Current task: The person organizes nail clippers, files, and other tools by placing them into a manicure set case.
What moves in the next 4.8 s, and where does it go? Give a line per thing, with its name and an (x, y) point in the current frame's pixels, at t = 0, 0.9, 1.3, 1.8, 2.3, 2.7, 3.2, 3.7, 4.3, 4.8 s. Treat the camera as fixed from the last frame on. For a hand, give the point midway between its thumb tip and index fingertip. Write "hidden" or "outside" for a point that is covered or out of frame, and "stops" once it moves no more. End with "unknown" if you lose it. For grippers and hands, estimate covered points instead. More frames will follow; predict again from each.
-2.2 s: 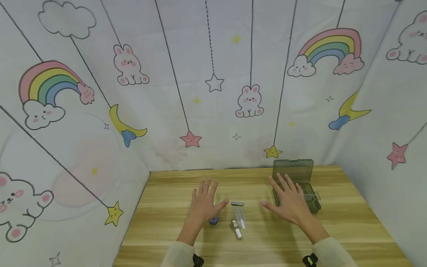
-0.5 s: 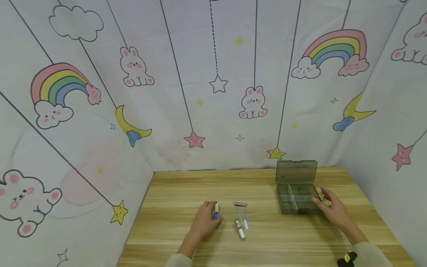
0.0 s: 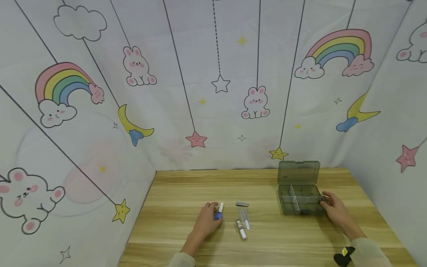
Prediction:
translucent gray compartment case: (300, 189) (284, 195) stops
blue nail polish bottle: (219, 212) (220, 210) (221, 210) (229, 207) (258, 203) (276, 206) (289, 209) (297, 211) (292, 216) (292, 216)
left hand: (217, 210) (216, 212) (216, 212) (225, 208) (252, 204) (269, 207) (282, 209) (289, 209) (287, 210) (264, 209)
right hand: (316, 194) (299, 200) stops

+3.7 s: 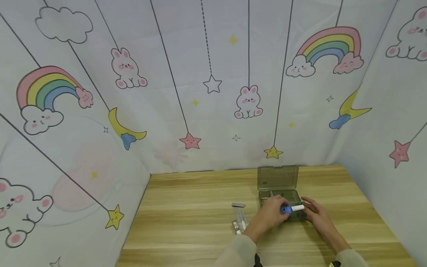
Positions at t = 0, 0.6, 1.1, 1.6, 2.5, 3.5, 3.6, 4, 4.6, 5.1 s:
clear nail polish bottle with white cap: (237, 228) (237, 228) (237, 228) (237, 228) (236, 231) (243, 219) (247, 217) (259, 212) (279, 209) (291, 208)
left hand: (284, 208) (283, 209) (260, 209) (236, 216) (233, 224) (238, 211) (241, 210) (253, 206) (270, 202) (281, 203)

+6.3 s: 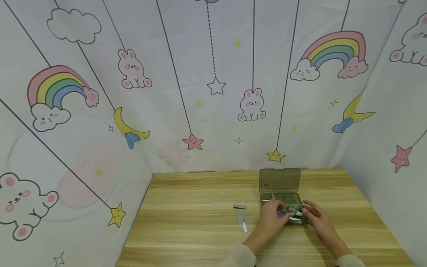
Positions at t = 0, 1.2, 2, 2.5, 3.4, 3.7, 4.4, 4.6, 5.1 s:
short metal nail file: (238, 217) hidden (239, 215) (238, 216) (236, 216) (237, 216) (239, 212) (243, 209) (260, 204)
left hand: (282, 209) (243, 210) (236, 213) (235, 214) (230, 216) (231, 217) (231, 216) (235, 212) (252, 204)

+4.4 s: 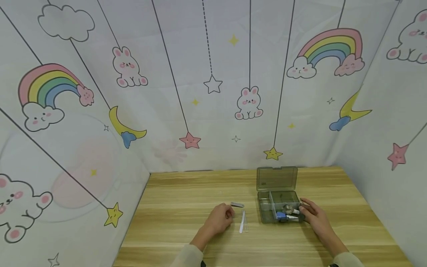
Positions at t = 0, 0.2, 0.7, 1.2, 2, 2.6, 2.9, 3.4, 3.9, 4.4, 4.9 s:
short metal nail file: (237, 211) (240, 208) (257, 203) (275, 196) (286, 195) (289, 196) hidden hidden hidden hidden hidden
left hand: (229, 215) (232, 211) (249, 203) (266, 195) (277, 195) (280, 196) (280, 196) (274, 197) (258, 197) (247, 204) (241, 208)

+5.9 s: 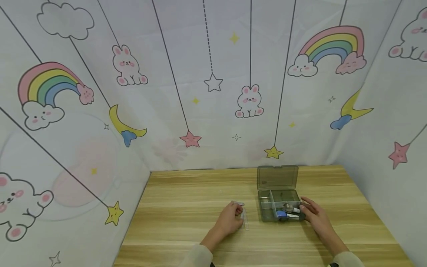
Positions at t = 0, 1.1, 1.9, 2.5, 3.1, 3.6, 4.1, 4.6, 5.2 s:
flat silver nail file: (241, 219) (240, 218) (249, 208) (263, 198) (276, 194) (284, 196) (286, 196) (286, 200) (280, 201)
left hand: (238, 214) (232, 218) (243, 207) (255, 198) (268, 194) (275, 196) (278, 195) (279, 196) (266, 195)

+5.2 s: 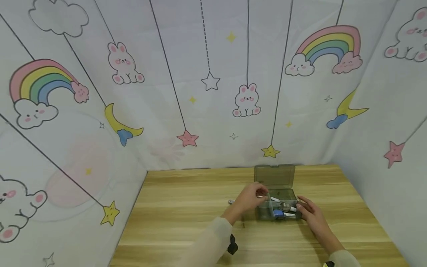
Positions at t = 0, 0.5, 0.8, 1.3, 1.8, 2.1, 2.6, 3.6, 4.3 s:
left hand: (263, 194) (253, 197) (247, 199) (240, 207) (238, 210) (241, 211) (239, 211) (237, 212) (236, 214)

